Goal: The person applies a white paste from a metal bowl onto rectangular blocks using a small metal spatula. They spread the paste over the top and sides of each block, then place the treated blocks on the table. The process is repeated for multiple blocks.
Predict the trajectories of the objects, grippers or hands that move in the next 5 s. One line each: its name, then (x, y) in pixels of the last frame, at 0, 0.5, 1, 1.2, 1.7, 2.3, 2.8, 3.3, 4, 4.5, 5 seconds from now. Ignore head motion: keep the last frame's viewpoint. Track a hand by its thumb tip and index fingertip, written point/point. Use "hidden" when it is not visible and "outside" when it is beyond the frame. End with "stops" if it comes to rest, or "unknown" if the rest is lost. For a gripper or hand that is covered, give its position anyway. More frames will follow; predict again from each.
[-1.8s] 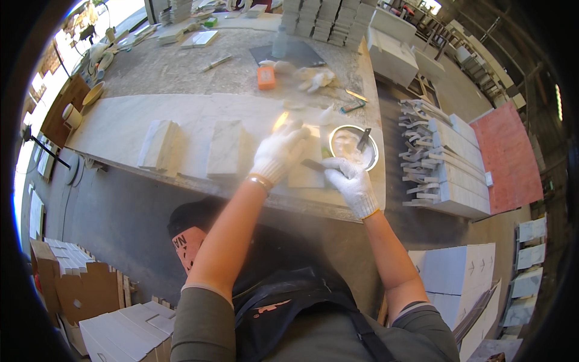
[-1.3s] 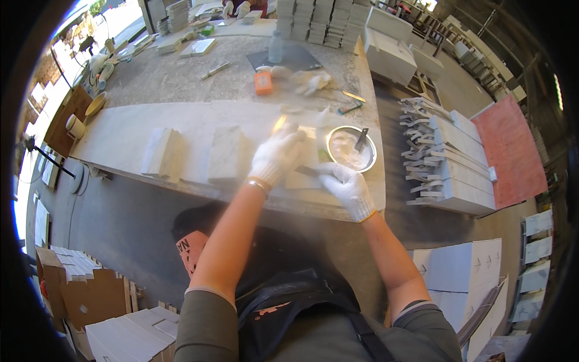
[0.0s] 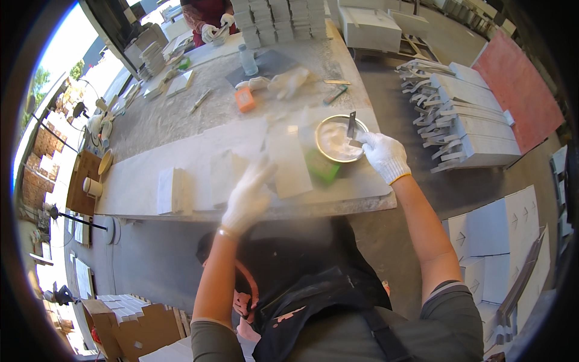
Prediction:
rectangular white marble block: (289, 164) (289, 159) (277, 220) (279, 231) (309, 254) (324, 220) (339, 215) (343, 195) (342, 186) stops
left hand: (269, 193)/(274, 163) (279, 184)/(287, 165) (273, 228)/(267, 208) (273, 243)/(272, 224) (303, 288)/(299, 239) (313, 210)/(316, 208) (336, 195)/(337, 198) (339, 182)/(339, 184) (338, 172)/(337, 173) stops
right hand: (366, 143)/(362, 142) (353, 166)/(352, 152) (298, 231)/(290, 197) (295, 240)/(291, 219) (310, 249)/(302, 239) (339, 208)/(326, 206) (362, 185)/(352, 186) (368, 157)/(373, 149) (359, 144)/(358, 144) stops

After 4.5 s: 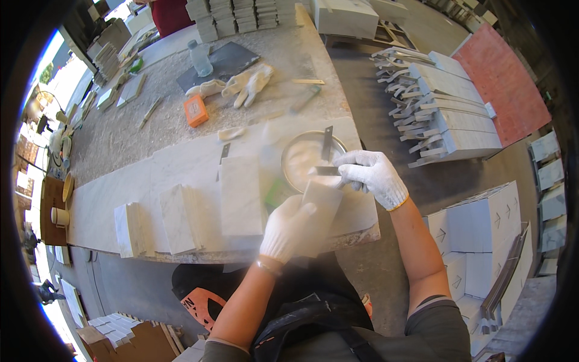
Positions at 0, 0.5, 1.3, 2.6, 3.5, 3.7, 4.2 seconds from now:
right hand: (343, 169)/(336, 166) (341, 176)/(335, 169) (333, 168)/(329, 165) (344, 173)/(338, 168) (339, 167)/(339, 162) (322, 135)/(325, 120) (275, 131)/(276, 123)

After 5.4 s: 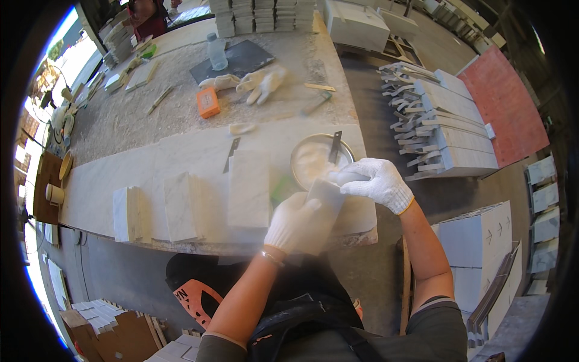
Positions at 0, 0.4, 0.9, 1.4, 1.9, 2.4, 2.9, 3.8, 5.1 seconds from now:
rectangular white marble block: (321, 216) (321, 216) (322, 217) (323, 216) (321, 216) (328, 206) (321, 210) stops
small flat metal spatula blade: (345, 176) (345, 176) (345, 176) (345, 176) (345, 176) (358, 171) (340, 160) (342, 174) (341, 171)
small white squeeze bottle: (346, 177) (346, 176) (346, 161) (287, 128) (288, 130) (283, 133) stops
left hand: (317, 203)/(314, 201) (317, 203)/(313, 201) (318, 203)/(315, 201) (317, 204)/(316, 203) (316, 203)/(314, 202) (321, 195)/(331, 194) (315, 202)/(311, 196) stops
right hand: (345, 190)/(340, 176) (344, 189)/(341, 176) (344, 171)/(339, 156) (289, 133)/(287, 125) (299, 130)/(294, 119) (355, 178)/(358, 169) (349, 161)/(345, 155) (359, 175)/(353, 168) (363, 174)/(356, 165)

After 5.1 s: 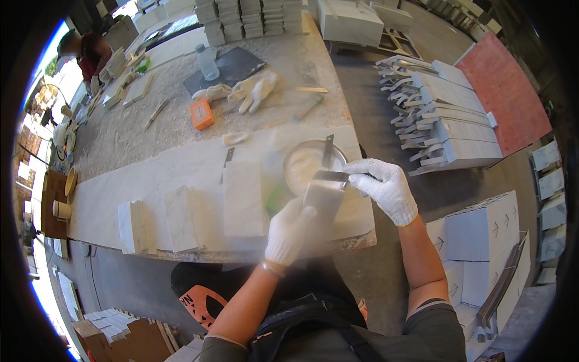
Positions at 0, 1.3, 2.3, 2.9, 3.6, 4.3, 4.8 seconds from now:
small white squeeze bottle: (274, 141) (286, 131) (341, 181) (340, 182) (337, 175) (278, 134) (272, 142)
right hand: (355, 178)/(348, 170) (286, 137)/(286, 133) (337, 193)/(337, 178) (338, 192)/(336, 176) (340, 185)/(336, 172) (281, 140)/(278, 132) (337, 153)/(340, 145)

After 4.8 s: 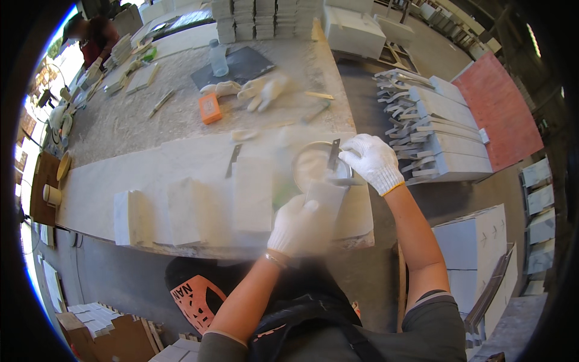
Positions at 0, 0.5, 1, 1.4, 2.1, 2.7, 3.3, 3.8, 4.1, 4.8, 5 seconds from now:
rectangular white marble block: (321, 217) (320, 198) (321, 204) (240, 207) (259, 217) (265, 210) (266, 212) (263, 211) (264, 211) (267, 202) (267, 200)
small flat metal spatula blade: (346, 182) (348, 184) (355, 188) (325, 209) (270, 238) (299, 213) (283, 219) (277, 227) (281, 217) (275, 224) (280, 217)
left hand: (315, 204)/(315, 202) (309, 190)/(320, 191) (312, 183)/(321, 178) (266, 194)/(269, 184) (248, 208)/(239, 187) (266, 186)/(264, 170) (266, 185)/(266, 168) (265, 185)/(266, 170) (262, 182)/(260, 175) (268, 178)/(267, 166) (270, 177)/(268, 165)
right hand: (342, 157)/(345, 149) (349, 182)/(346, 174) (356, 191)/(353, 179) (329, 216)/(327, 209) (284, 239)/(281, 233) (317, 215)/(311, 205) (305, 224)/(300, 209) (294, 230)/(287, 215) (306, 222)/(299, 209) (299, 221)/(292, 214) (300, 216)/(294, 207)

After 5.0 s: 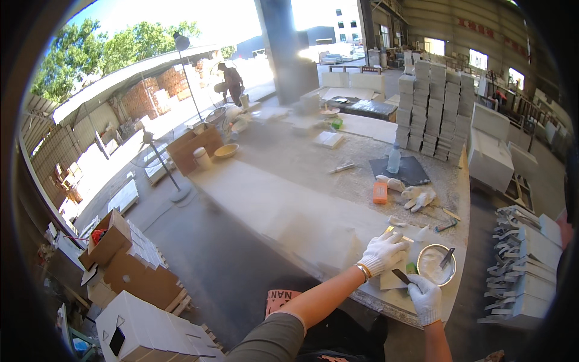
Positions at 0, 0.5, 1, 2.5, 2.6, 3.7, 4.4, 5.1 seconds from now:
small flat metal spatula blade: (402, 277) (397, 279) (405, 275) (396, 276) (396, 278) (399, 294) stops
right hand: (409, 288)/(408, 280) (405, 289)/(405, 279) (414, 284)/(414, 275) (401, 288)/(396, 279) (400, 290)/(395, 281) (396, 308)/(405, 298) stops

